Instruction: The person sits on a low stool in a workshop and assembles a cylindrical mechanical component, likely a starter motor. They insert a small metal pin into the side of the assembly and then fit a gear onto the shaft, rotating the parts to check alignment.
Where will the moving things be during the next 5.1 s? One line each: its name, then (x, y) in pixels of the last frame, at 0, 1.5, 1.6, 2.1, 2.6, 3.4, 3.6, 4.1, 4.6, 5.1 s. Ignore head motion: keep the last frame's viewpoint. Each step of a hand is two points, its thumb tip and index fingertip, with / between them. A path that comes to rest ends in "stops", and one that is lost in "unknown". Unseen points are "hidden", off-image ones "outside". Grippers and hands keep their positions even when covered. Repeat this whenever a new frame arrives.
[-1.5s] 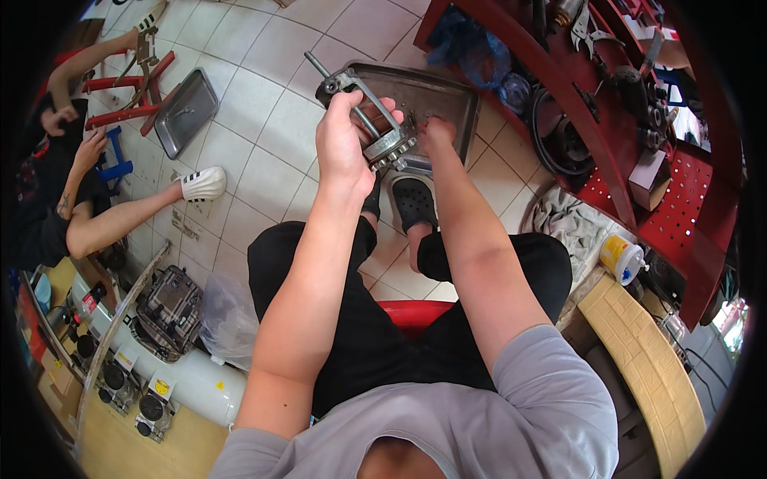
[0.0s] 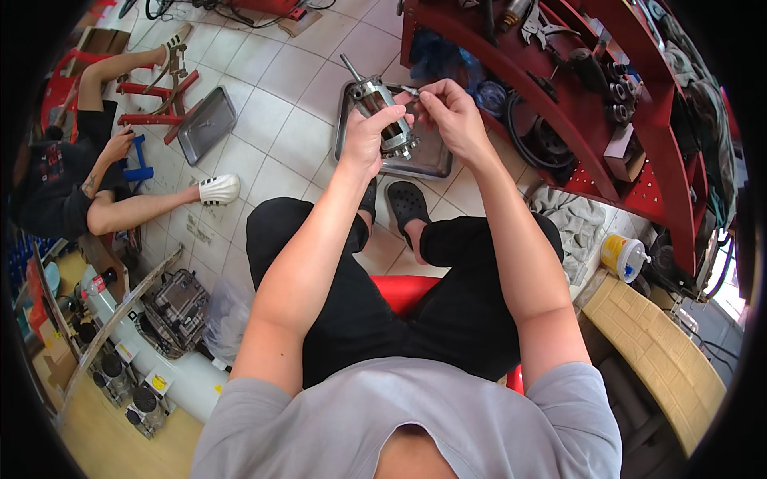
small metal pin-like socket: (410, 91) (414, 90) (411, 92) (411, 95) (407, 97) (408, 105) (408, 106) (411, 109) stops
right hand: (425, 90)/(422, 94) (423, 93)/(424, 95) (422, 94)/(422, 96) (420, 95)/(421, 97) (417, 99)/(418, 100) (408, 108)/(411, 111) (407, 111)/(411, 110) (408, 115)/(414, 109) (405, 111)/(409, 107) (407, 106)/(406, 114)

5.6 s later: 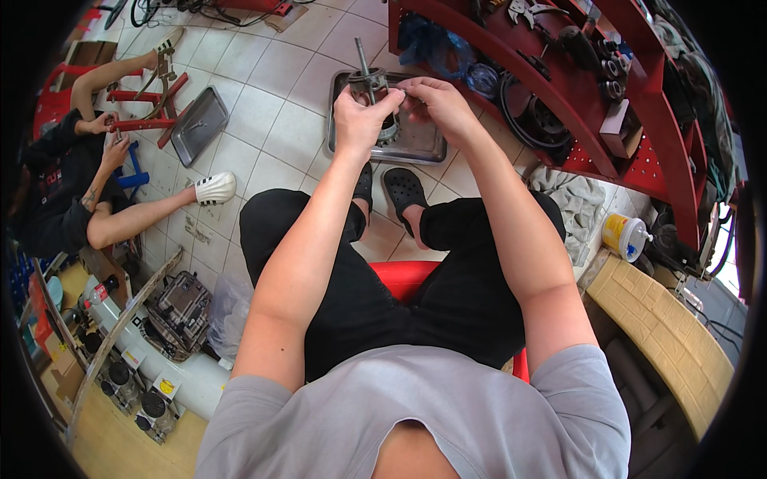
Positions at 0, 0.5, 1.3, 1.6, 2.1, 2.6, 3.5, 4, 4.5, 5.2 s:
cylindrical motor assembly with gear: (376, 99) (374, 103) (321, 91) (323, 91) (345, 87) (354, 87) (420, 266) (399, 322) (408, 344) (413, 475)
small metal pin-like socket: (406, 98) (409, 102) hidden hidden hidden (400, 104) hidden hidden hidden outside
left hand: (401, 94)/(388, 88) (395, 92)/(383, 90) (317, 65)/(321, 75) (320, 64)/(323, 74) (344, 66)/(347, 69) (335, 59)/(343, 61) (416, 277)/(400, 242) (424, 308)/(413, 290) (441, 334)/(429, 311) (446, 460)/(447, 465)
right hand: (410, 83)/(402, 92) (406, 88)/(401, 104) (409, 122)/(410, 121) (404, 127)/(406, 124) (411, 114)/(414, 113) (421, 84)/(420, 122) (428, 257)/(454, 253) (399, 342)/(420, 334) (427, 365)/(426, 358) outside

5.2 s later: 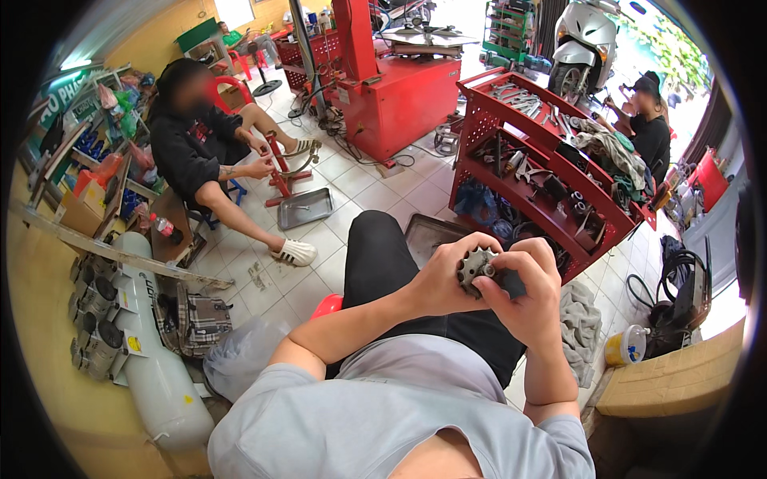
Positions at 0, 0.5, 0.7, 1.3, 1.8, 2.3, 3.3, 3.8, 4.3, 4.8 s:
left hand: (497, 300)/(497, 252) (498, 297)/(496, 251) (499, 293)/(495, 251) (496, 290)/(492, 249) (495, 288)/(492, 248) (494, 288)/(489, 249) (493, 291)/(491, 238) (478, 297)/(480, 226) (461, 270)/(484, 231) (463, 256)/(471, 195)
right hand: (483, 280)/(500, 264) (486, 278)/(496, 257) (481, 280)/(494, 259) (479, 278)/(493, 256) (481, 277)/(491, 256) (477, 279)/(491, 255) (478, 272)/(487, 253) (481, 274)/(489, 255) stops

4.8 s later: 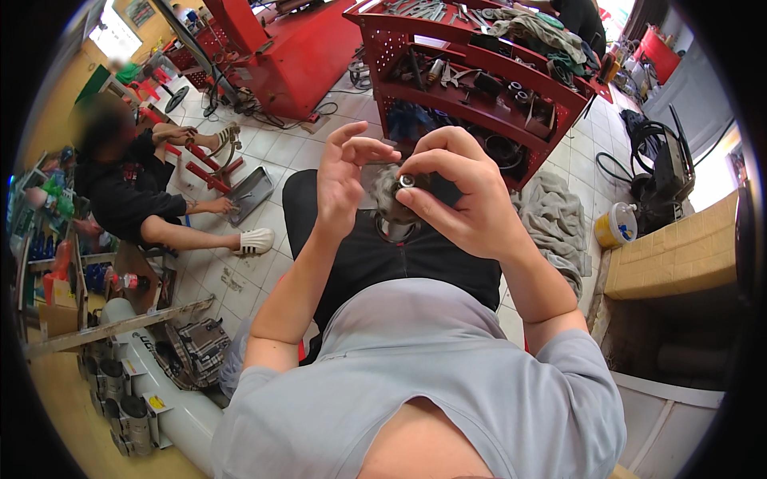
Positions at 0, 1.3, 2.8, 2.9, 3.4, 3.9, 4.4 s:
cylindrical motor assembly with gear: (395, 201) (401, 201) (410, 191) (410, 191) (404, 194) (410, 191) (407, 188)
small metal pin-like socket: (406, 181) (403, 180) (420, 169) (420, 168) (417, 174) (421, 169) (418, 167)
left hand: (371, 194)/(367, 121) (423, 241)/(423, 170) (401, 204)/(403, 179) (400, 203)/(403, 179) (400, 190)/(401, 176) (411, 227)/(426, 195) (435, 216)/(405, 167)
right hand: (405, 199)/(407, 177) (405, 194)/(405, 173) (419, 185)/(424, 162) (419, 185)/(424, 162) (416, 191)/(422, 168) (421, 185)/(426, 163) (418, 183)/(427, 162)

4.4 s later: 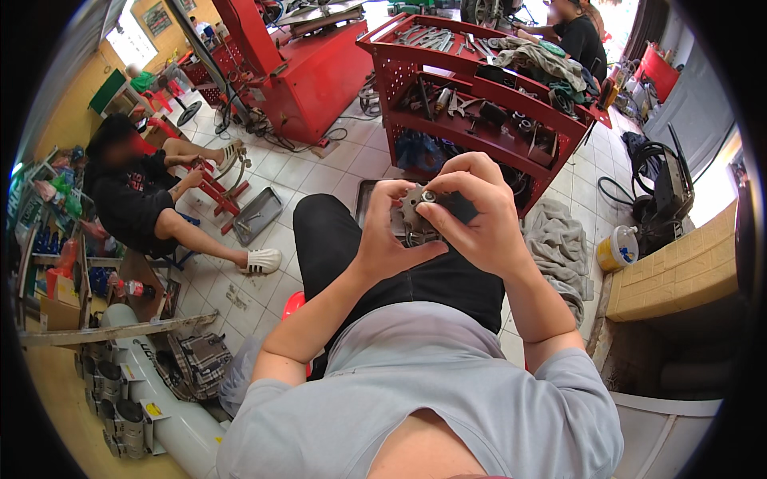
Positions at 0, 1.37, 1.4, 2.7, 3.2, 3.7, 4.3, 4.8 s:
cylindrical motor assembly with gear: (417, 216) (418, 215) (418, 215) (414, 216) (417, 221) (411, 224) (403, 226) (382, 220)
small metal pin-like socket: (428, 196) (429, 193) (428, 194) (427, 196) (426, 193) (416, 202) (414, 210) (376, 203)
left hand: (441, 243)/(416, 196) (437, 242)/(422, 196) (437, 241)/(422, 196) (440, 241)/(422, 200) (377, 184)/(384, 161) (441, 257)/(426, 183) (440, 240)/(418, 193) (423, 228)/(389, 185)
right hand: (428, 212)/(436, 192) (429, 207)/(436, 189) (429, 207)/(436, 189) (427, 209)/(435, 190) (425, 210)/(433, 189) (419, 218)/(423, 199) (413, 225)/(419, 199) (404, 266)/(403, 161)

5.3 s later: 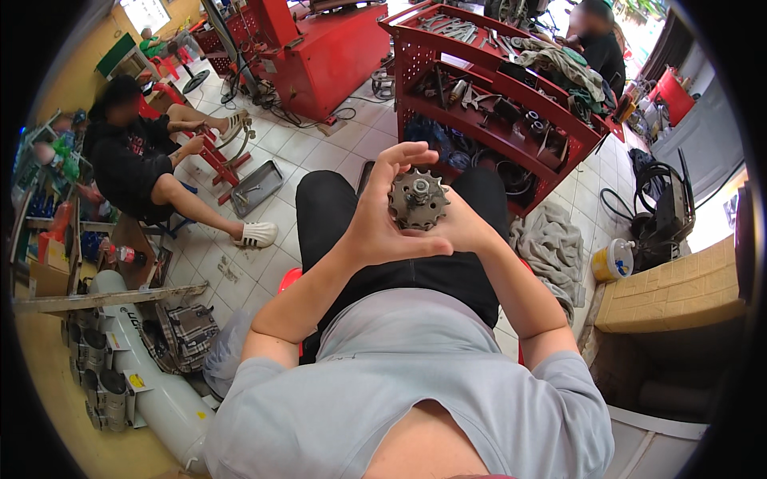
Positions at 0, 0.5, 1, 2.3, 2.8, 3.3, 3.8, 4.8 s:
small metal pin-like socket: (421, 188) (406, 188) (408, 183) (402, 170) (399, 180) (402, 174) (402, 176) (407, 180)
left hand: (447, 240)/(427, 157) (416, 196)/(430, 180) (406, 187)/(424, 170) (399, 169)/(410, 162) (408, 187)/(404, 174) (393, 176)/(418, 170) (395, 176)/(417, 175) (398, 176)/(420, 167)
right hand: (402, 237)/(396, 208) (395, 240)/(401, 223) (395, 239)/(401, 225) (392, 237)/(394, 226) (397, 251)/(394, 224) (398, 236)/(393, 212) stops

